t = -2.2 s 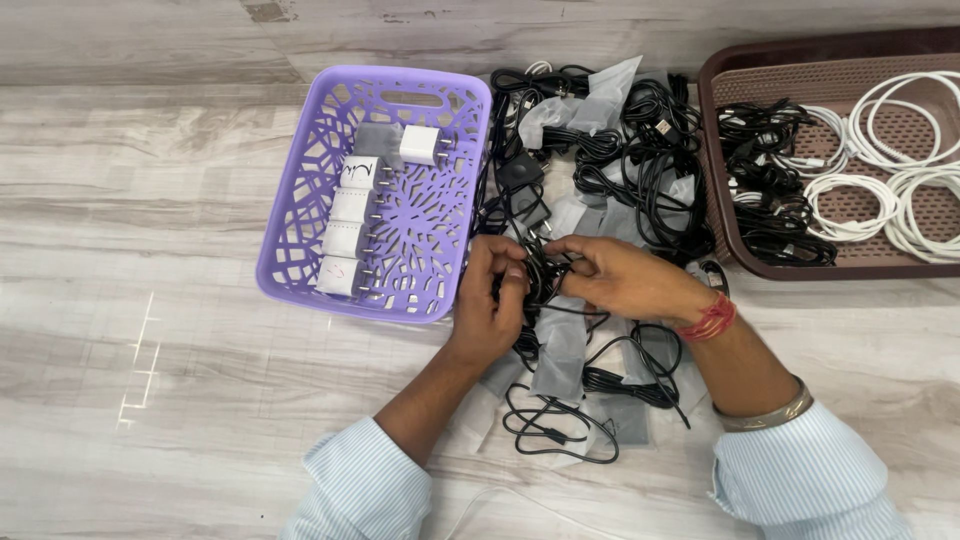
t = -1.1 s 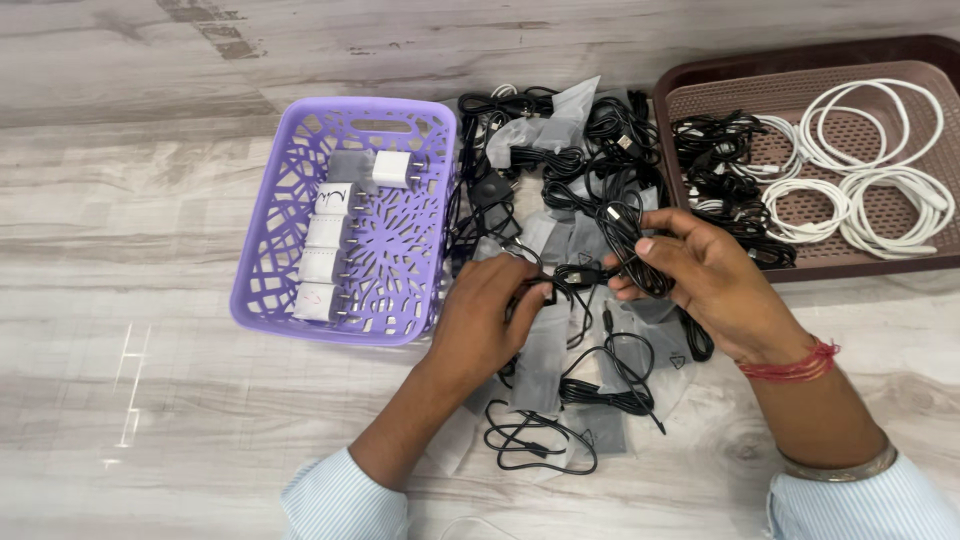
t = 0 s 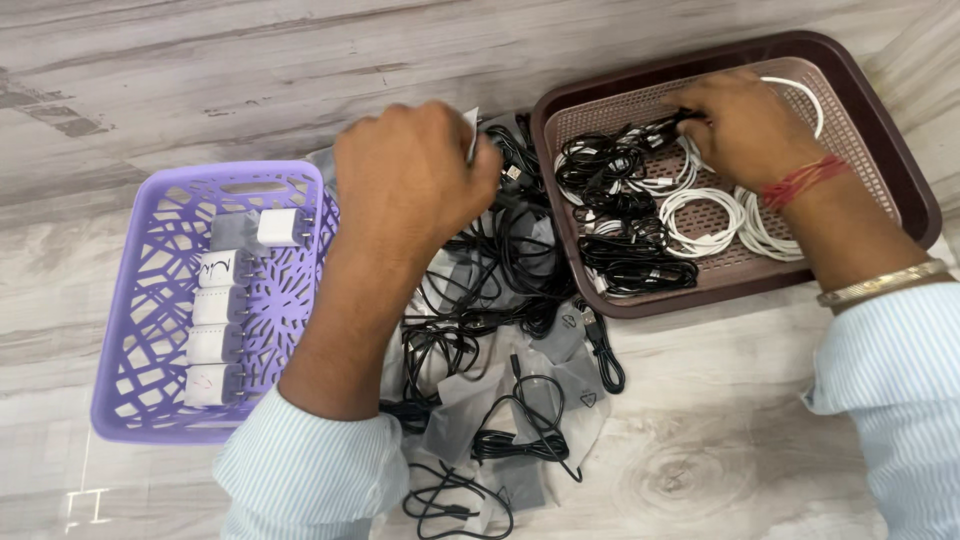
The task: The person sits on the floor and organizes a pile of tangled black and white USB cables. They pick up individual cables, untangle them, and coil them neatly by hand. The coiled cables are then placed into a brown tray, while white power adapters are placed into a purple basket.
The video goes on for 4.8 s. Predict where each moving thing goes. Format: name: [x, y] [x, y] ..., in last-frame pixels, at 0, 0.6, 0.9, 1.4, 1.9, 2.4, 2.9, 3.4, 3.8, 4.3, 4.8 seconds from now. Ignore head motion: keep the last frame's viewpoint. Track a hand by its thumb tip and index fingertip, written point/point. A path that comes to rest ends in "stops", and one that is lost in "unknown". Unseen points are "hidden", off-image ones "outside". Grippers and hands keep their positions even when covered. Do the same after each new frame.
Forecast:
small black cable bundle: [660, 132] [664, 107] [643, 128] [683, 122] [678, 131] [638, 155] stops
small white cable bundle: [385, 133] [385, 133] [385, 133] [385, 133] [385, 133] [385, 133] [385, 133] [385, 133] [385, 133] [385, 133] [381, 163]
long black USB cable: hidden hidden hidden hidden hidden hidden hidden [460, 281] [280, 253] [351, 292] [352, 287]
left hand: [480, 144]/[454, 160] [658, 196]/[624, 130] [650, 213]/[611, 142] [657, 157]/[652, 97] [691, 190]/[660, 119] [560, 202]/[543, 140] [488, 301]/[461, 244] [410, 310]/[399, 280] [129, 293]/[144, 266] [455, 370]/[409, 281] [460, 304]/[427, 250]
right hand: [675, 126]/[667, 94] [675, 129]/[684, 102] [680, 128]/[668, 119] [737, 132]/[711, 105] [721, 171]/[701, 120] [771, 146]/[791, 126] [744, 148]/[751, 111] [536, 316]/[537, 281] [433, 397]/[443, 319] [518, 319]/[486, 277] [392, 158]/[356, 137]

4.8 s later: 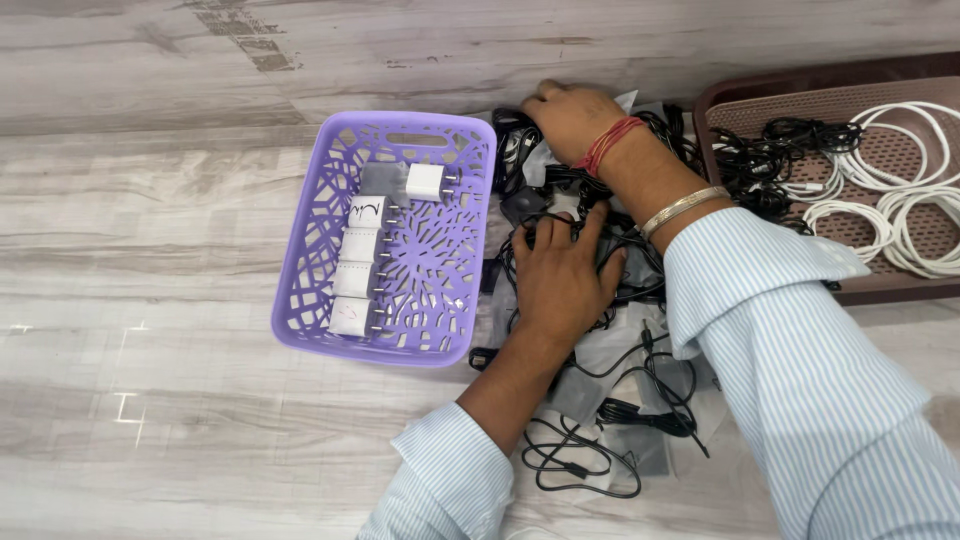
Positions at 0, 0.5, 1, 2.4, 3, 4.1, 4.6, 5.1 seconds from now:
small white cable bundle: [535, 134] [547, 164] [834, 135] [807, 173] stops
long black USB cable: [539, 225] [523, 228] [561, 221] [595, 242] [630, 245] [757, 167] [604, 248] [766, 184]
left hand: [621, 256]/[599, 204] [609, 247]/[582, 204] [646, 243]/[657, 205] [626, 197]/[619, 189] [622, 267]/[595, 205] [624, 251]/[605, 237] [594, 215]/[566, 216] [651, 306]/[634, 297]
right hand: [558, 127]/[528, 105] [578, 191]/[598, 173] [880, 154]/[916, 128] [587, 299]/[590, 286] [663, 249]/[637, 253] [950, 110]/[916, 100] [686, 258]/[649, 280] [838, 142]/[807, 96]

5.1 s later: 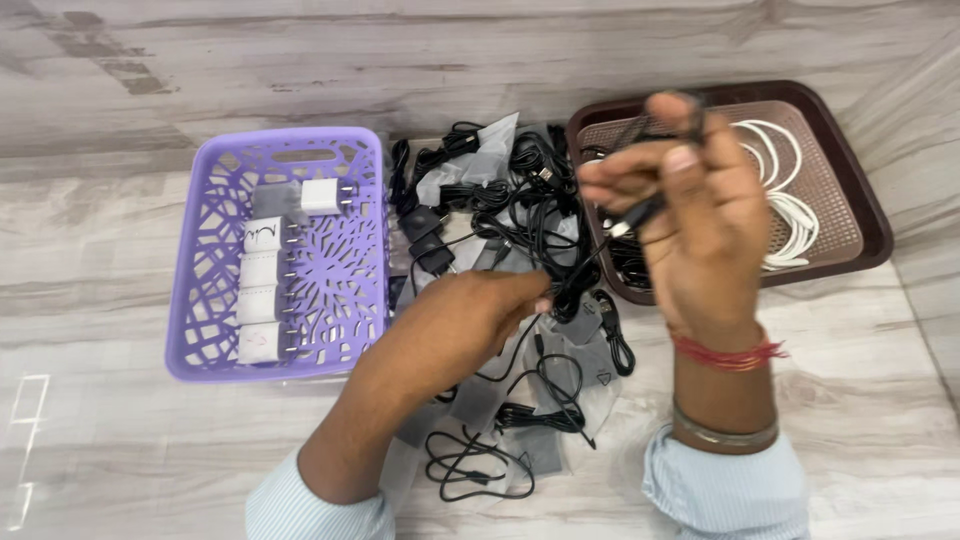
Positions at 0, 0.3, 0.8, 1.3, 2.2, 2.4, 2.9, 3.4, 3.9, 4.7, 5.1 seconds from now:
long black USB cable: [638, 187] [536, 282] [693, 164] [540, 248] [555, 240] [539, 269] [546, 325] [585, 293] [517, 356] [499, 295] [516, 293]
left hand: [553, 304]/[541, 297] [522, 278]/[512, 265] [539, 285]/[556, 257] [418, 188]/[425, 182] [503, 231]/[528, 185] [578, 313]/[527, 238] [526, 317]/[524, 310] [564, 397]/[557, 376] [526, 317]/[513, 288] [511, 305]/[475, 282] [523, 326]/[507, 279]
right hand: [687, 149]/[664, 110] [548, 280]/[512, 277] [770, 132]/[758, 125] [582, 252]/[557, 306] [549, 211]/[547, 259] [558, 214]/[545, 259] [565, 277]/[552, 302] [578, 252]/[573, 264] [527, 329]/[505, 350] [494, 286]/[502, 299] [500, 261]/[508, 271]

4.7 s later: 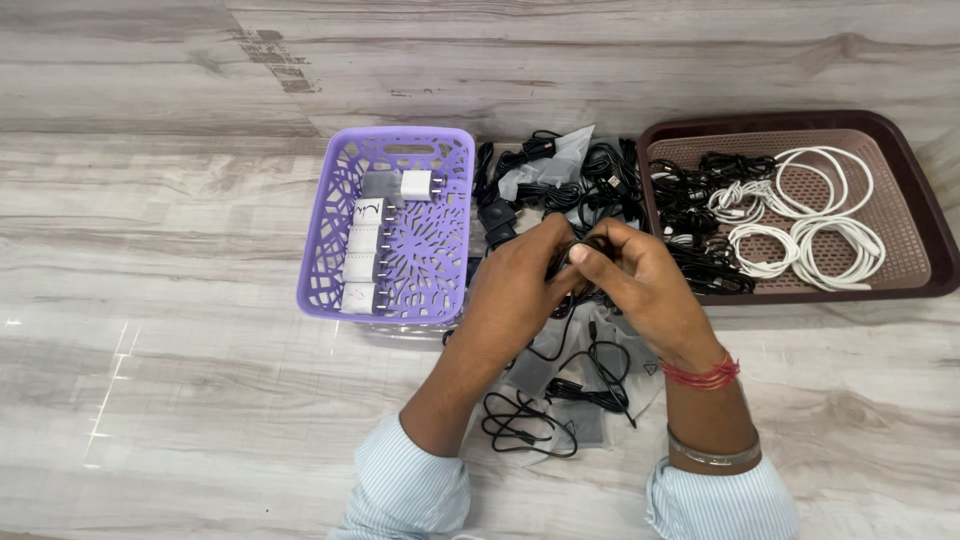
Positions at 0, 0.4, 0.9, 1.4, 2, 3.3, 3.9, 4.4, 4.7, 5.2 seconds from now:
long black USB cable: [578, 262] [594, 259] [573, 236] [590, 230] [709, 193] [585, 239] [588, 231] [591, 235] [585, 225] [592, 226]
left hand: [587, 270]/[561, 250] [602, 280]/[590, 247] [552, 201]/[556, 242] [587, 214]/[589, 241] [581, 258]/[598, 249] [575, 210]/[581, 201] [574, 217]/[576, 214] [574, 223]/[580, 189] [590, 246]/[585, 187] [570, 245]/[565, 194]
right hand: [577, 254]/[578, 267] [583, 236]/[585, 246] [603, 207]/[603, 236] [617, 193]/[613, 230] [796, 158]/[766, 174] [587, 211]/[573, 216] [599, 203]/[589, 216] [601, 196]/[597, 207] [600, 202]/[599, 208] [615, 191]/[616, 198]

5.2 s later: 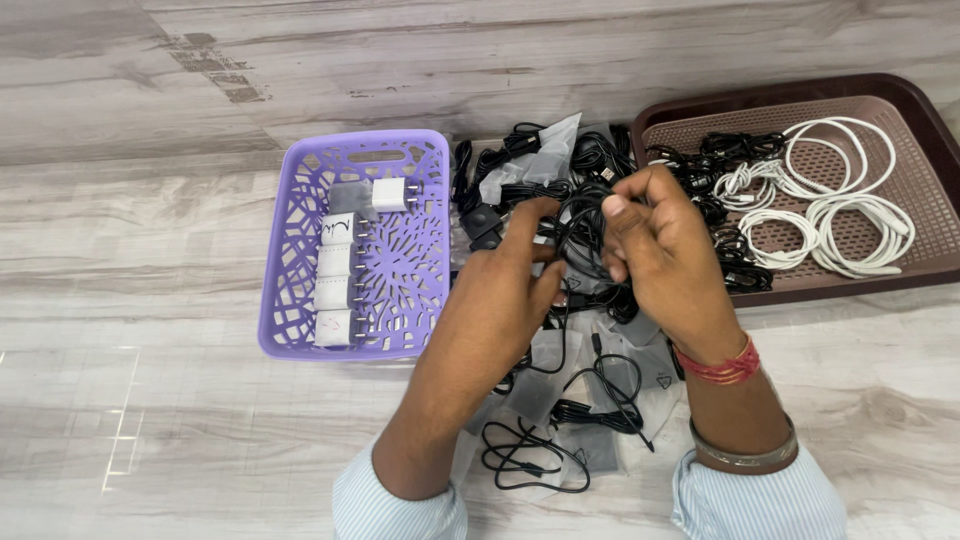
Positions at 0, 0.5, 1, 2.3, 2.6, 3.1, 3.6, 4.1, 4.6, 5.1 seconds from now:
long black USB cable: [588, 240] [578, 255] [599, 241] [604, 258] [652, 284] [675, 272] [733, 262] [787, 222] [766, 224] [769, 238]
left hand: [563, 267]/[553, 204] [551, 258]/[574, 219] [580, 260]/[588, 209] [609, 247]/[600, 259] [652, 263]/[641, 250] [661, 281]/[641, 276] [710, 245]/[693, 225] [719, 238]/[720, 222] [584, 279]/[587, 264] [550, 290]/[535, 253]
right hand: [613, 195]/[615, 203] [604, 210]/[585, 220] [623, 195]/[606, 208] [612, 243]/[612, 238] [665, 267]/[663, 255] [694, 261]/[697, 249] [754, 248]/[746, 240] [801, 209]/[804, 204] [783, 199]/[784, 191] [591, 297]/[591, 280]

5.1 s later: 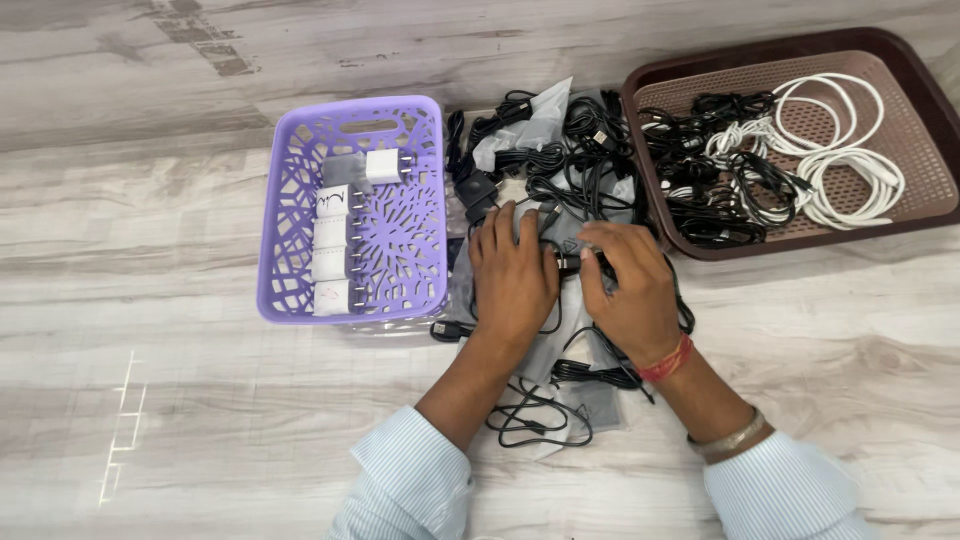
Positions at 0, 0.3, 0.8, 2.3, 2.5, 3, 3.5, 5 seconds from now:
thick black coiled cable: [600, 192] [600, 192] [604, 187] [627, 180] [635, 172] [568, 212] [535, 237] [622, 211]
left hand: [548, 249]/[532, 212] [539, 240]/[528, 205] [525, 232]/[527, 221] [520, 269]/[578, 240] [525, 308]/[552, 215] [531, 205]/[513, 165] [492, 181]/[516, 203] [533, 193]/[484, 160]
right hand: [589, 252]/[588, 234] [578, 233]/[586, 203] [588, 227]/[601, 205] [647, 167]/[633, 165] [662, 160]/[645, 161] [622, 184]/[599, 199] [567, 240]/[556, 215] [666, 167]/[641, 185]

